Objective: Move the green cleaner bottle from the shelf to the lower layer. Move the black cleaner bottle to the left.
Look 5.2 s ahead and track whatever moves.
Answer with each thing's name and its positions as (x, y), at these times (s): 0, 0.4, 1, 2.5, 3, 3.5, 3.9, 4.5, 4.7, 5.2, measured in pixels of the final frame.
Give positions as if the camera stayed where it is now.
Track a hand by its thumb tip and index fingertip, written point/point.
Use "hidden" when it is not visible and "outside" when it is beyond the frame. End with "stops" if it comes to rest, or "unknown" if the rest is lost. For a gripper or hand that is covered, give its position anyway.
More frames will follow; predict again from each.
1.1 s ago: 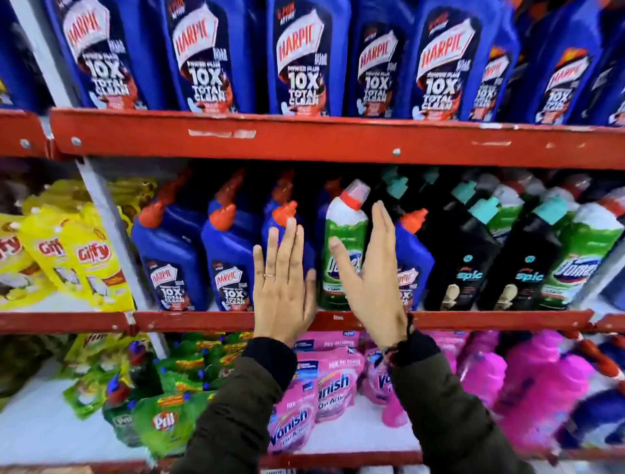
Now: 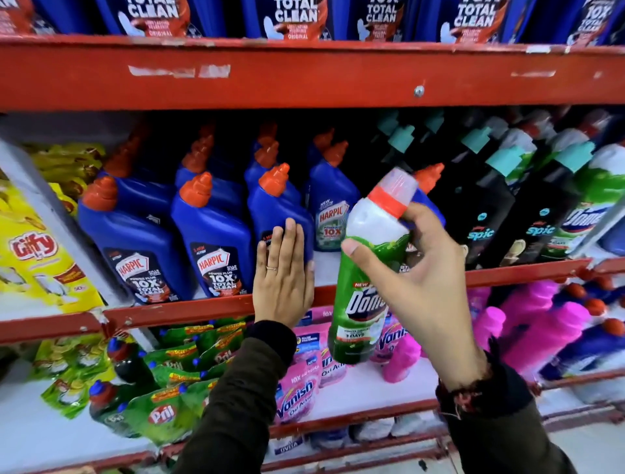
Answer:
green Domex cleaner bottle: (369, 274) (344, 364) (351, 379) stops
black Spic cleaner bottle: (535, 211) (535, 211) (535, 211) (535, 211) (533, 211) (543, 211) (478, 222) (406, 225) stops
right hand: (350, 240)/(376, 206) (331, 359)/(348, 333) (336, 367)/(383, 315) (402, 182)/(426, 160) (536, 162)/(594, 154) (553, 179)/(602, 176) (484, 172)/(523, 159) (395, 187)/(432, 176) (401, 199)/(449, 175) (334, 370)/(360, 349)

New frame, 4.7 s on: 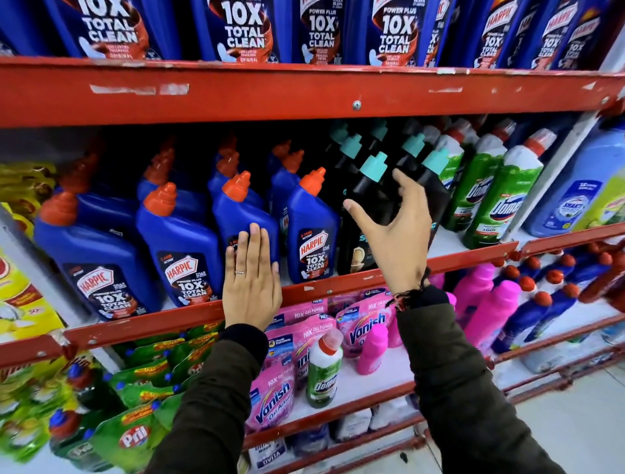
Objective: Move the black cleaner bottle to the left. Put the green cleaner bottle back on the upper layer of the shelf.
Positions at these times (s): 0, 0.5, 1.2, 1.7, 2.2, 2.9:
green Domex cleaner bottle: (324, 369) (323, 370) (451, 238) (481, 198) (463, 199) (467, 202)
right hand: (353, 199)/(391, 176) (308, 366)/(331, 344) (446, 203)/(477, 189) (477, 168)/(506, 160) (453, 172)/(492, 159) (470, 175)/(515, 154)

